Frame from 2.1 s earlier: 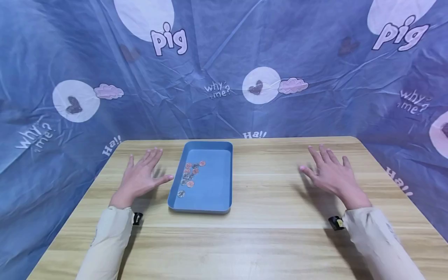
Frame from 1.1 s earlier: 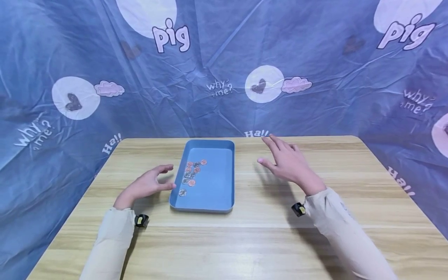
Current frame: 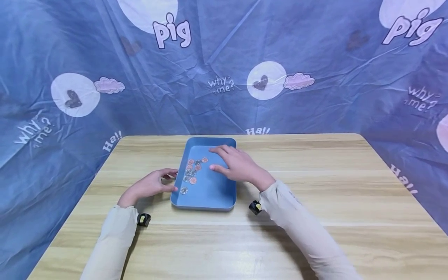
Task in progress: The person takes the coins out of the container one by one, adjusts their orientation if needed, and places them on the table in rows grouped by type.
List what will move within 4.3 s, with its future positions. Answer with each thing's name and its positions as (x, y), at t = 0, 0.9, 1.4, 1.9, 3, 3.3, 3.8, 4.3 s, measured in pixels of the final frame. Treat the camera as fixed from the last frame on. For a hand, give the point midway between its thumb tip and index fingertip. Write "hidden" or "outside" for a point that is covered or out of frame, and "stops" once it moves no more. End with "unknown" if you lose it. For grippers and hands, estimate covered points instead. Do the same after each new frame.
right hand: (213, 159) (199, 170) (195, 170) (195, 175) (195, 182) (195, 182) stops

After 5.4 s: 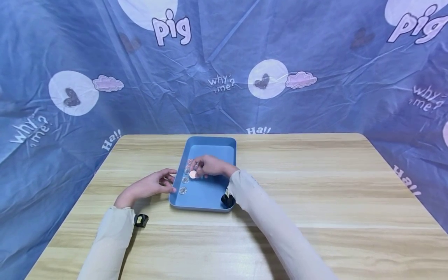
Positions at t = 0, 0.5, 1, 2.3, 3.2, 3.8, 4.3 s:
copper coin: (193, 174) (198, 155) (221, 143) (255, 159) stops
right hand: (196, 177) (201, 155) (225, 144) (259, 160) (259, 162) (244, 152) (210, 156)

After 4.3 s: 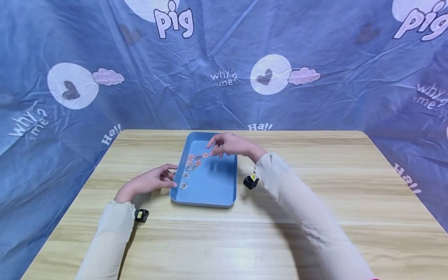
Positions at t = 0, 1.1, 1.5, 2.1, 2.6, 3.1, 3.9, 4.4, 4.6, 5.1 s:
silver coin: (183, 186) (183, 186) (183, 186) (184, 186) (184, 187) (186, 189) (187, 186) (187, 175) (188, 168) (199, 159)
right hand: (212, 152) (190, 179) (189, 185) (186, 189) (185, 189) (188, 191) (190, 188) (190, 175) (191, 168) (202, 158)

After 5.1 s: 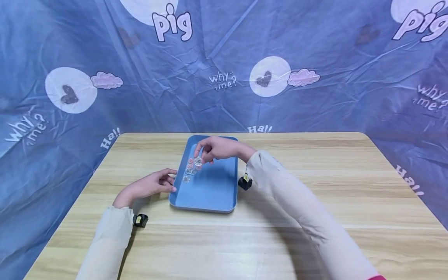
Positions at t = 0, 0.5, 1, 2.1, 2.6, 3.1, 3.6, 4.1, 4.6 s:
silver coin: (199, 162) (224, 155) (246, 157) (257, 176) stops
right hand: (202, 161) (228, 155) (250, 158) (262, 177) (263, 177) (262, 178) (263, 179) (263, 178) (262, 172)

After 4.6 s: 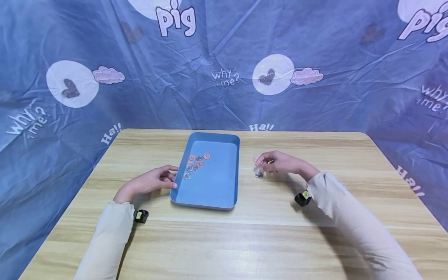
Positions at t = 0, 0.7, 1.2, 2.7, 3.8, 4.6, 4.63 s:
right hand: (264, 170) (235, 160) (216, 143) (210, 156) stops

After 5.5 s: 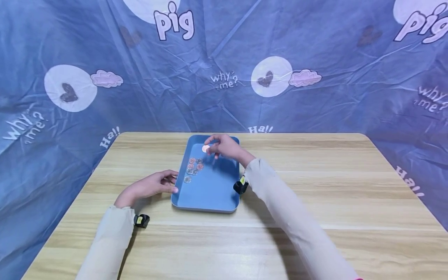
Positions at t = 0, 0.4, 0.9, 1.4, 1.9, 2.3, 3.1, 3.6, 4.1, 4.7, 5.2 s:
copper coin: (206, 149) (218, 144) (242, 144) (259, 153) (265, 158) stops
right hand: (209, 148) (222, 143) (247, 144) (264, 153) (270, 159) (270, 161) (270, 162) (271, 163) (271, 164) (272, 160) (256, 146)

